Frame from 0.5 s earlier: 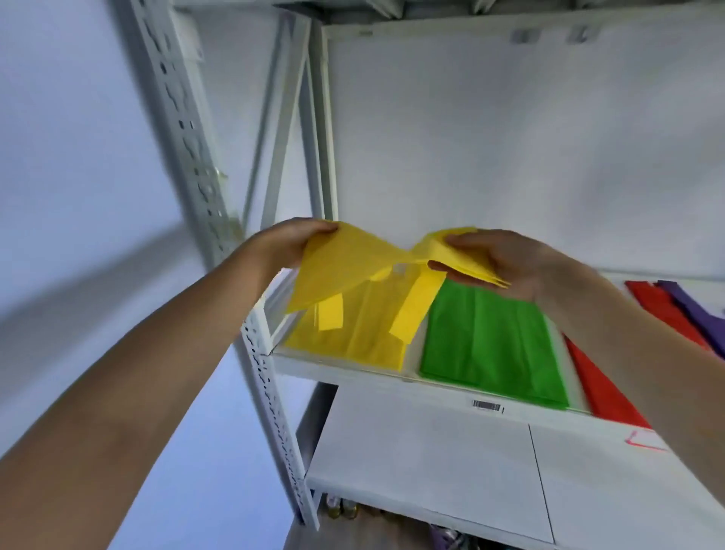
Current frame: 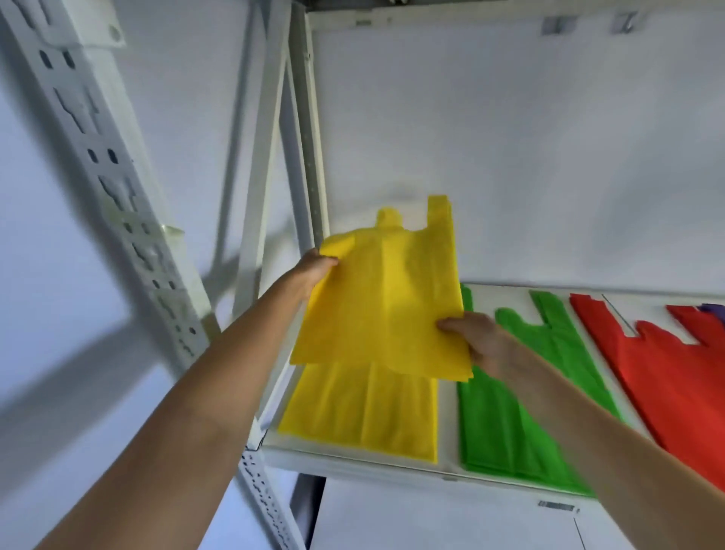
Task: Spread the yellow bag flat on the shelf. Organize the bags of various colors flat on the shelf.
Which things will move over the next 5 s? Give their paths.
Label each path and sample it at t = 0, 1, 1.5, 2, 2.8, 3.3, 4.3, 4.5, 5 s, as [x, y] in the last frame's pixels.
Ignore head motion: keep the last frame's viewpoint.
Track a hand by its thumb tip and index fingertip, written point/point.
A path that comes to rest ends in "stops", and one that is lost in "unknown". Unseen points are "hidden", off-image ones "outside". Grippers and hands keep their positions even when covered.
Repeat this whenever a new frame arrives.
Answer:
yellow bag: [385, 301] [368, 376] [373, 376] [377, 370] stops
stack of green bags: [532, 403] [532, 403] [532, 403] [532, 403] [532, 403] [527, 396] [516, 392] [511, 388] [511, 388]
stack of red bags: [680, 391] [680, 391] [680, 391] [680, 391] [680, 391] [680, 391] [680, 391] [680, 391] [683, 424]
left hand: [339, 264]/[342, 260] [333, 330]/[320, 324] [346, 339]/[327, 336] [346, 334]/[327, 328] [390, 313]/[385, 311] [477, 339]/[451, 333] [459, 334]/[436, 318] [485, 322]/[472, 309] [642, 359]/[599, 357]
right hand: [435, 328]/[435, 324] [425, 396]/[446, 382] [429, 383]/[433, 384] [436, 377]/[441, 363] [550, 387]/[550, 375] [606, 435]/[618, 432] [602, 433]/[604, 406] [662, 408]/[660, 388] outside

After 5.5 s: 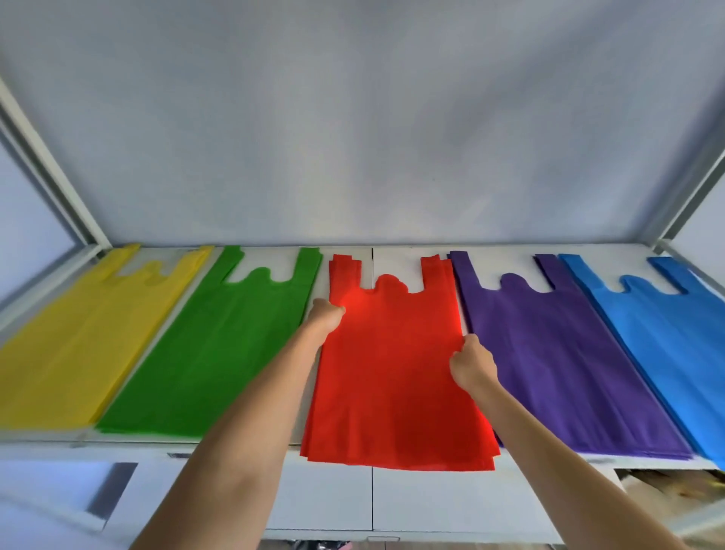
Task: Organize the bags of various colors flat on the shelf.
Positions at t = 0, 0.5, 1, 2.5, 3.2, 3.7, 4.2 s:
stack of red bags: [394, 369] [392, 364] [387, 364] [360, 347] stops
stack of purple bags: [555, 361] [555, 361] [555, 361] [521, 363] [492, 352] stops
stack of blue bags: [680, 346] [680, 346] [680, 346] [680, 346] [679, 376] [681, 374] [665, 370]
left hand: [345, 309]/[325, 307] [338, 305]/[323, 299] [338, 296]/[323, 300] [481, 306]/[446, 293] [622, 324]/[583, 300] [626, 311]/[623, 310] [613, 297]/[595, 267]
right hand: [462, 356]/[464, 349] [466, 347]/[466, 341] [464, 372]/[459, 360] [616, 366]/[622, 368] outside outside outside

